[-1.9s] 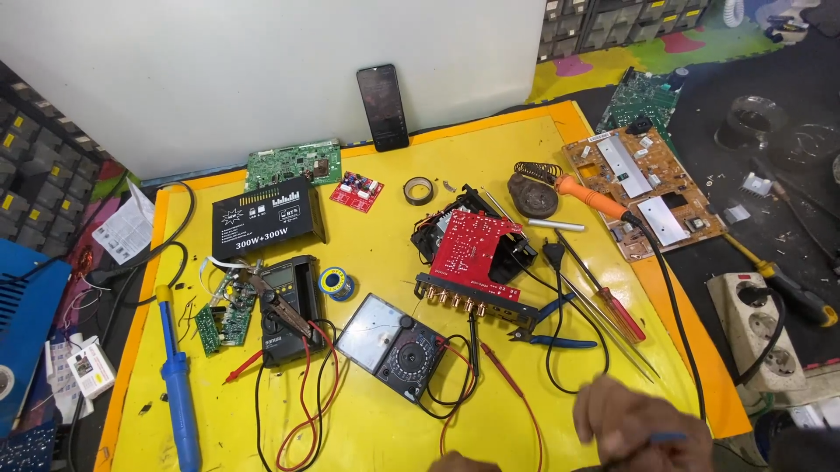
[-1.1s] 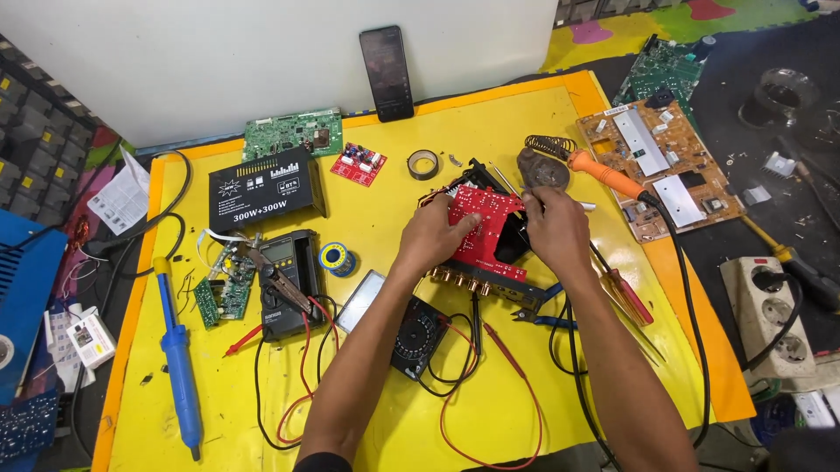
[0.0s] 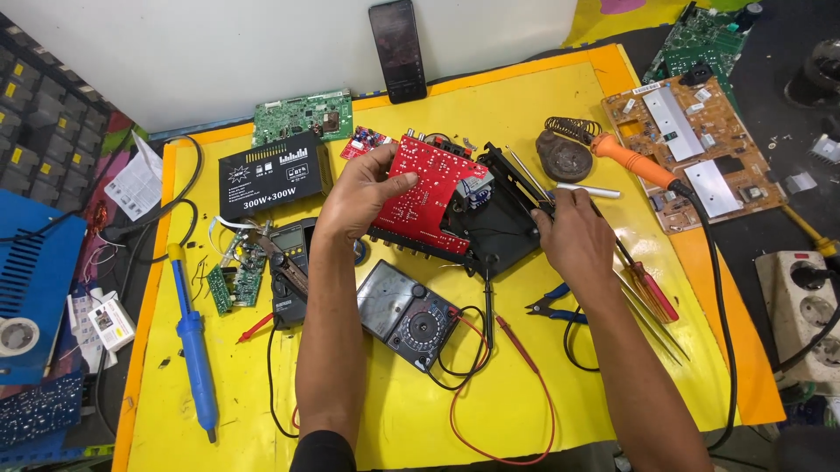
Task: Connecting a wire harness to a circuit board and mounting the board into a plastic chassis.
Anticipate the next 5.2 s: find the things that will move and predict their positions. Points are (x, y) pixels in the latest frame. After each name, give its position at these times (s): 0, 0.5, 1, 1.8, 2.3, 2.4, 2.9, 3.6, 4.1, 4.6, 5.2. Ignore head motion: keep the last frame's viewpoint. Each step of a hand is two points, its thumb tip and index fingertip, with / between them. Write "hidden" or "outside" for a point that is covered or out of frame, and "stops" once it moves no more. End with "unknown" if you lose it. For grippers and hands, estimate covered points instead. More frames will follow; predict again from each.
red amplifier circuit board with black front panel: (423, 199) (448, 167) (441, 217) (454, 256) (433, 240) (435, 239) (475, 282) (456, 268) (473, 271) (448, 247) (439, 251)
black plastic chassis with transformer: (499, 216) (494, 218) (496, 200) (505, 195) stops
left hand: (427, 180)/(425, 156) (447, 154)/(455, 117) (480, 220)/(507, 200) (487, 316)/(498, 276) (504, 241)/(507, 237) (506, 239)/(509, 237) (507, 238)/(503, 238) (533, 232)/(525, 236) (504, 221)/(497, 191) (503, 278)/(513, 259) (491, 286)/(519, 256)
right hand: (537, 213)/(555, 198) (536, 210)/(553, 197) (535, 212)/(552, 199) (537, 234)/(526, 228) (524, 243)/(515, 239) (518, 242)/(513, 236) (537, 253)/(535, 256) (531, 263)/(533, 261) (528, 247)/(524, 248) (526, 249)/(523, 250) (516, 240)/(517, 243)

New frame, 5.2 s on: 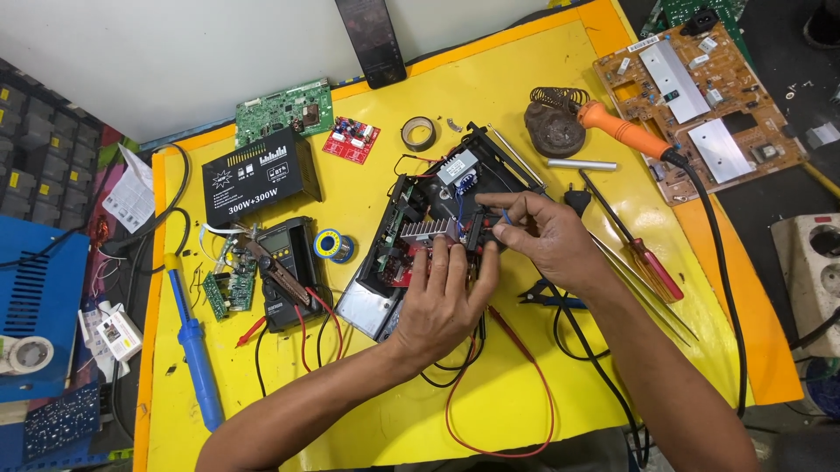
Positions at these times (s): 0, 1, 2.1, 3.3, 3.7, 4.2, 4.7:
red amplifier circuit board with black front panel: (413, 246) (406, 230) (402, 228) (402, 229) (405, 231) (436, 262) (418, 258)
black plastic chassis with transformer: (486, 177) (486, 177) (486, 177) (486, 177) (486, 177) (484, 189) (472, 193)
black cable with blue wire ends: (587, 344) (573, 341) (576, 340) (571, 348) (554, 333) stops
left hand: (471, 278)/(496, 246) (469, 239)/(450, 251) (470, 248)/(455, 247) (465, 252)/(456, 247) (475, 260)/(459, 257) (420, 232)/(399, 213) (400, 226)/(379, 212)
right hand: (497, 227)/(499, 230) (481, 240)/(488, 238) (475, 233)/(474, 222) (474, 243)/(474, 235) (506, 222)/(498, 206) (518, 186)/(535, 172) (518, 194)/(530, 178)

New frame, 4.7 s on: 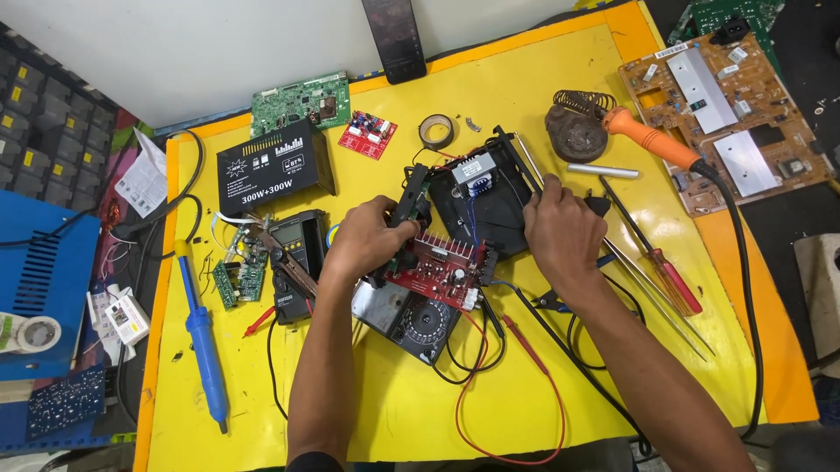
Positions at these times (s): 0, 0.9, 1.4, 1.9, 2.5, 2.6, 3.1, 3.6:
red amplifier circuit board with black front panel: (433, 260) (421, 251) (426, 250) (428, 250) (419, 258) (417, 257) (419, 249) (415, 249)
black plastic chassis with transformer: (491, 197) (487, 180) (490, 186) (479, 190) (485, 197) (485, 197) (477, 180) (477, 180)
left hand: (418, 227)/(396, 211) (403, 223)/(383, 201) (406, 222)/(386, 198) (411, 221)/(393, 201) (399, 226)/(380, 205) (401, 224)/(379, 205) (388, 214)/(369, 202) (391, 213)/(369, 202)
right hand: (538, 200)/(551, 185) (484, 209)/(478, 202) (504, 240)/(491, 222) (503, 180)/(511, 159) (523, 194)/(551, 183) (534, 187)/(553, 188) (499, 223)/(521, 201) (499, 385)/(504, 359)

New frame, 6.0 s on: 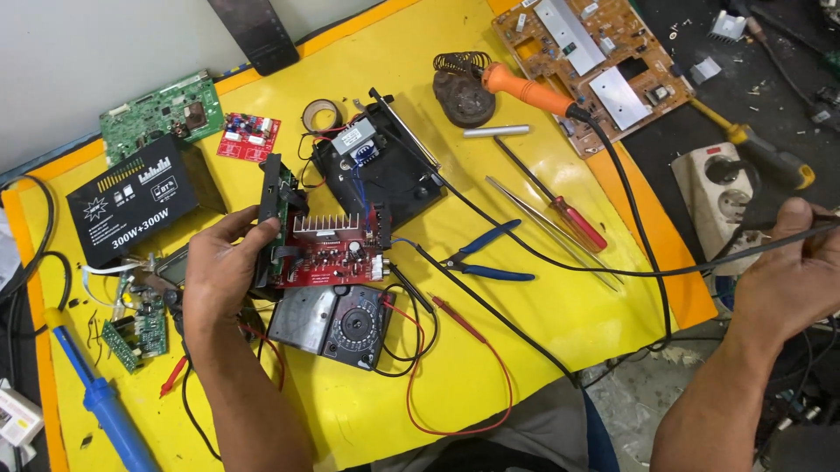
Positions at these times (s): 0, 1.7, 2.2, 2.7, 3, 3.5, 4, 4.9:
red amplifier circuit board with black front panel: (322, 246) (325, 244) (324, 247) (324, 247) (341, 242) (345, 238) (361, 227) (375, 217)
black plastic chassis with transformer: (375, 165) (375, 165) (375, 165) (374, 163) (383, 153) (364, 146) stops
black power cord with plug: (610, 270) hidden (533, 237) stops
left hand: (275, 222)/(261, 210) (275, 221)/(257, 205) (270, 224)/(258, 206) (273, 226)/(250, 210) (290, 225)/(266, 209) (304, 218)/(284, 209) (288, 212)/(297, 208) (308, 217)/(313, 205)

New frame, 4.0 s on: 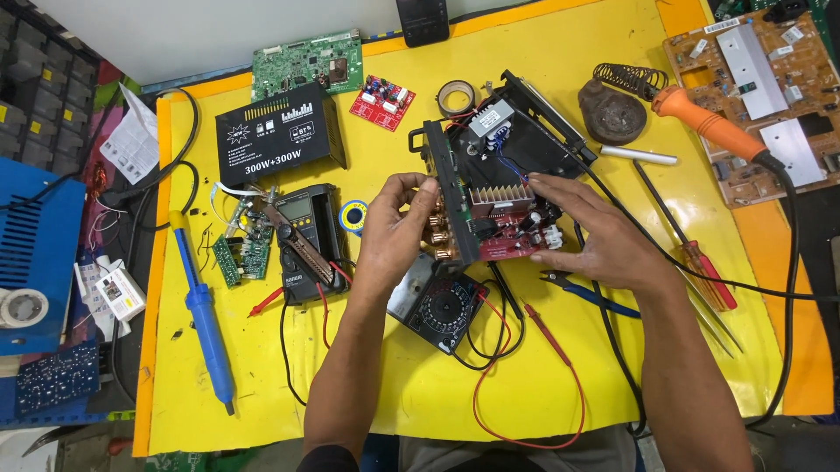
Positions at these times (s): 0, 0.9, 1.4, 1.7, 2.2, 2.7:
red amplifier circuit board with black front panel: (488, 215) (505, 210) (481, 214) (467, 215) (475, 216) (474, 217)
left hand: (428, 183)/(429, 181) (445, 192)/(449, 182) (456, 203)/(425, 183) (432, 201)/(407, 177) (444, 209)/(418, 178) (446, 214)/(417, 180)
right hand: (536, 261)/(530, 185) (558, 248)/(547, 175) (538, 255)/(540, 170) (533, 259)/(535, 174) (531, 209)/(540, 172) (527, 213)/(538, 167)

